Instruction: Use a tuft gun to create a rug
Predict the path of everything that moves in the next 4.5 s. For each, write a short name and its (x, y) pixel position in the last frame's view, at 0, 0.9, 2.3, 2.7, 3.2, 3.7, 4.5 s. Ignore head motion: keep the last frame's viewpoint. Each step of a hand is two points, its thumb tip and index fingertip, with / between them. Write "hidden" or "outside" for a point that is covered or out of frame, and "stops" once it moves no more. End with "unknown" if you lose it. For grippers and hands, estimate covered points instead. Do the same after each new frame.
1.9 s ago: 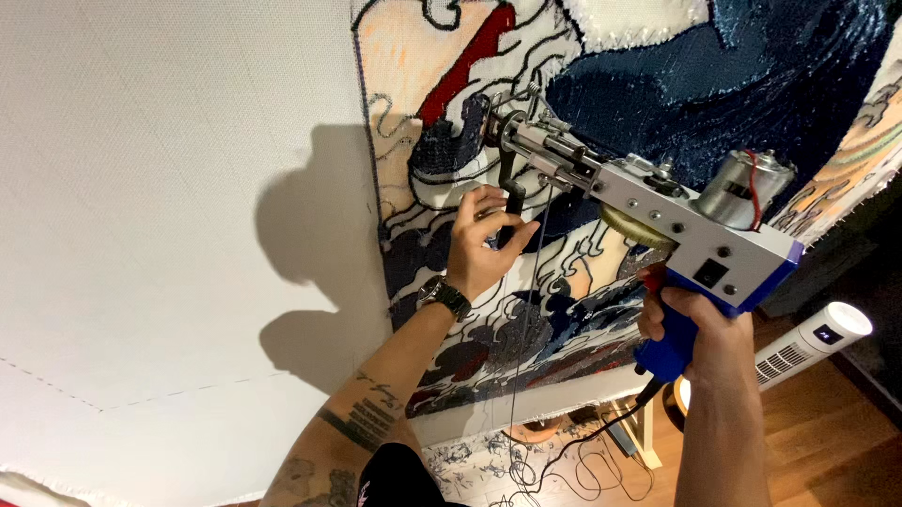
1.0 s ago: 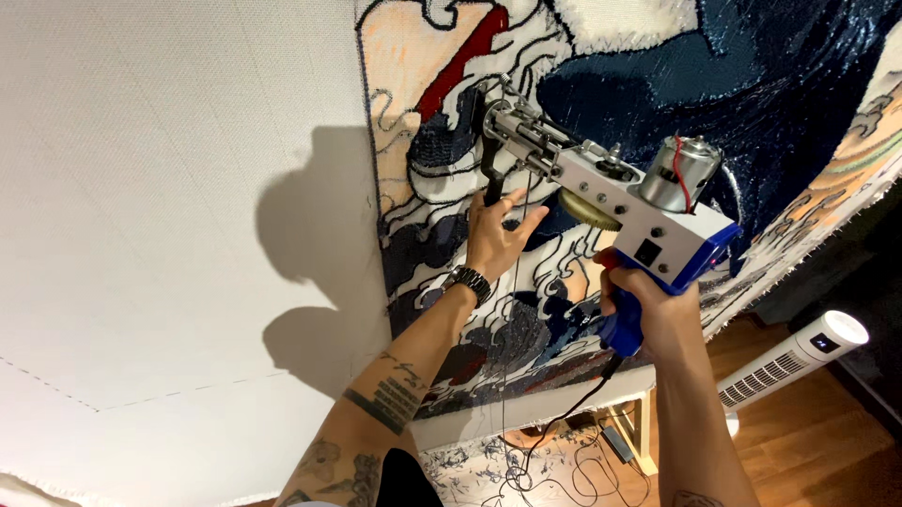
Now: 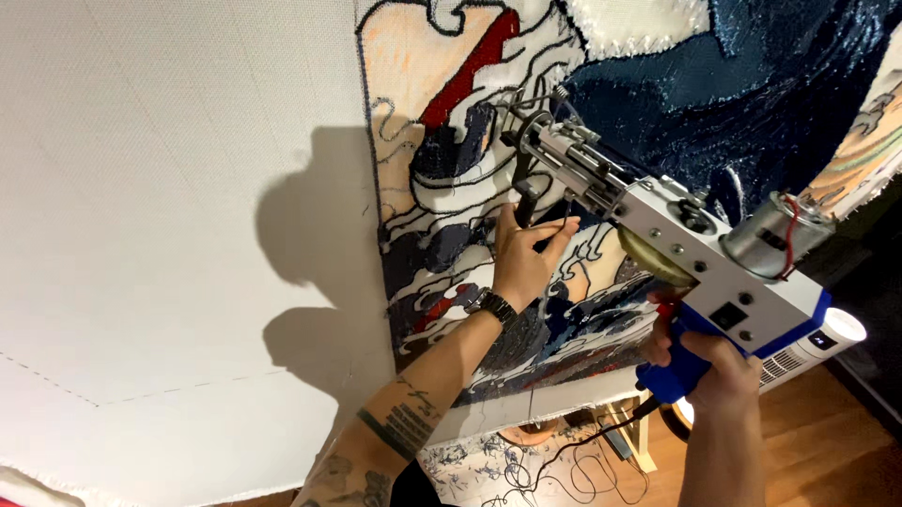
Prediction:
silver and blue tufting gun: (674, 242) (647, 261) (647, 259) (656, 259) (650, 258) (647, 256) (617, 231)
left hand: (570, 231)/(575, 223) (558, 265)/(560, 257) (554, 255)/(561, 249) (559, 258)/(564, 246) (558, 262)/(562, 248) (559, 258)/(559, 243) (546, 251)/(540, 228)
right hand: (683, 336)/(671, 302) (662, 344)/(656, 297) (668, 334)/(660, 290) (675, 338)/(664, 289) (672, 339)/(667, 293) (669, 335)/(659, 292) (627, 309)/(610, 282)

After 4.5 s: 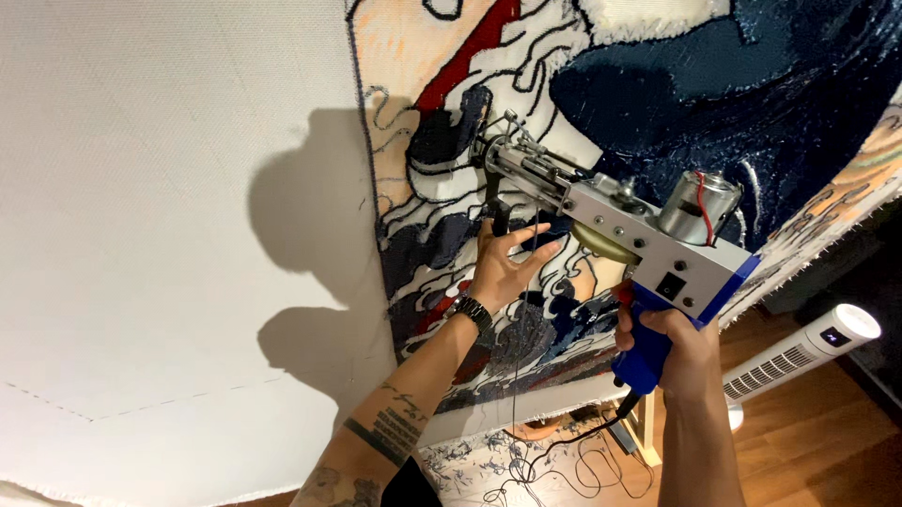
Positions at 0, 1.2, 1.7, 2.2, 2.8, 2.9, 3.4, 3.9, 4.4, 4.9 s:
silver and blue tufting gun: (630, 232) (651, 220) (693, 269) (733, 286) (711, 297) (699, 294) (652, 276) (645, 253) (634, 235) (611, 240)
left hand: (554, 252)/(548, 227) (554, 203)/(557, 199) (583, 233)/(587, 223) (485, 134)/(485, 123) (477, 143)/(480, 145) (488, 165)/(485, 178) (469, 135)/(473, 128) (471, 139)/(469, 139) (507, 221)/(501, 246) (489, 212)/(477, 243)
right hand: (639, 317)/(620, 287) (662, 289)/(641, 274) (675, 341)/(664, 318) (720, 363)/(696, 332) (705, 373)/(680, 342) (691, 366)/(676, 346) (652, 343)/(658, 314) (636, 315)/(636, 315) (625, 302)/(619, 287) (601, 311)/(609, 314)

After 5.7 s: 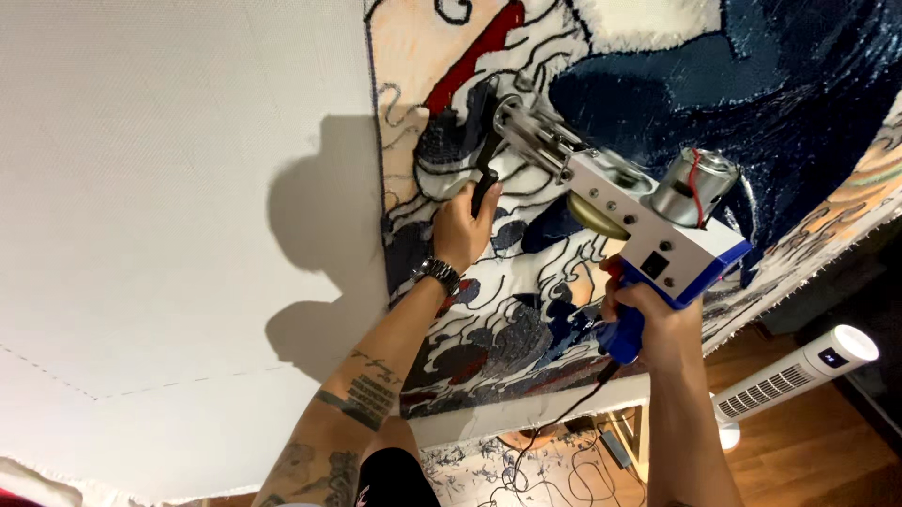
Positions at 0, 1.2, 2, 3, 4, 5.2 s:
silver and blue tufting gun: (624, 214) (672, 269) (654, 252) (629, 230) (680, 271) (628, 232)
left hand: (493, 185)/(483, 220) (557, 256)/(571, 248) (548, 264)/(559, 260) (540, 239)/(536, 221) (564, 256)/(574, 251) (544, 245)/(543, 231)
right hand: (609, 285)/(609, 267) (672, 354)/(660, 314) (656, 336)/(659, 278) (622, 308)/(615, 281) (687, 363)/(668, 314) (619, 313)/(612, 281)

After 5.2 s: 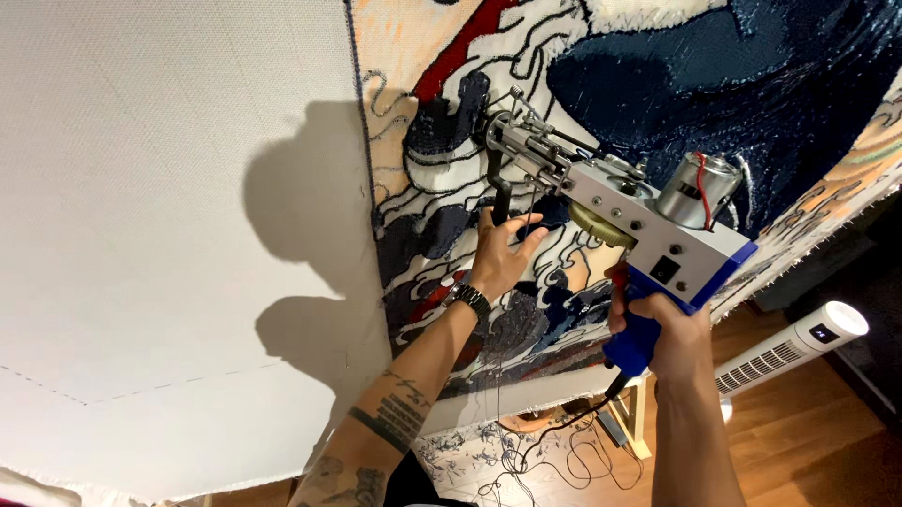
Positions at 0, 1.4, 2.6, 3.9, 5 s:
silver and blue tufting gun: (631, 220) (709, 256) (648, 256) (616, 212) (680, 252)
left hand: (543, 234)/(541, 219) (571, 246)/(567, 236) (467, 127)/(467, 120) (496, 179)/(503, 192) (535, 200)/(511, 192)
right hand: (625, 304)/(617, 272) (719, 360)/(676, 312) (657, 345)/(659, 294) (609, 292)/(594, 263) (689, 343)/(679, 289)

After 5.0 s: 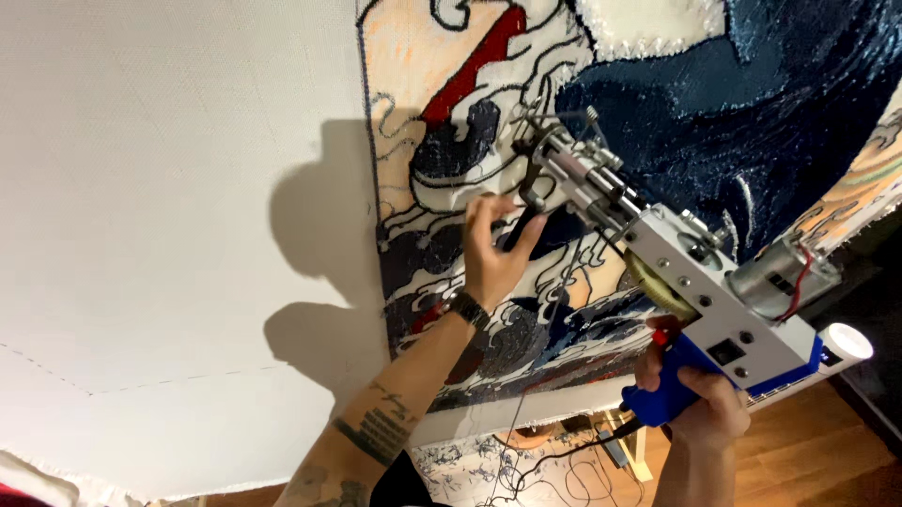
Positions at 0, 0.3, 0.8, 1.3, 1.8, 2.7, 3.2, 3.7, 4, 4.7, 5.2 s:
silver and blue tufting gun: (682, 276) (667, 280) (663, 282) (679, 261) (682, 257) (653, 221) (628, 224) (622, 223) (656, 224) (653, 223) (720, 269)
left hand: (538, 222)/(515, 213) (531, 235)/(524, 221) (567, 252)/(560, 251) (565, 257)/(568, 250) (560, 256)/(559, 257) (570, 243)/(562, 225) (553, 238)/(540, 201) (546, 228)/(527, 196) (551, 230)/(524, 206) (565, 228)/(535, 198) (583, 238)/(579, 230)
right hand: (691, 367)/(681, 312) (683, 373)/(662, 320) (671, 377)/(671, 320) (691, 362)/(683, 304) (692, 351)/(684, 294) (667, 306)/(664, 254) (642, 313)/(663, 270) (636, 302)/(653, 265) (664, 300)/(649, 268) (663, 300)/(659, 261) (728, 364)/(705, 319)

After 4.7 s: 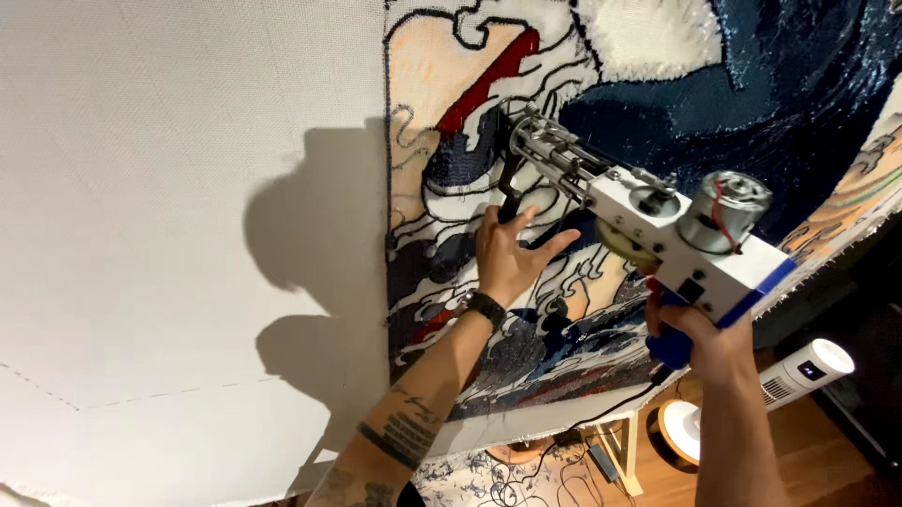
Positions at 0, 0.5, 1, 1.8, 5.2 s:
silver and blue tufting gun: (654, 234) (717, 279) (685, 308) (641, 352) (555, 326)
left hand: (569, 237)/(538, 208) (585, 247)/(581, 240) (577, 280)/(571, 259) (546, 326)/(543, 317) (471, 268)/(447, 263)
right hand: (663, 308)/(659, 271) (726, 371)/(703, 327) (695, 394)/(662, 344) (669, 421)/(632, 390) unknown

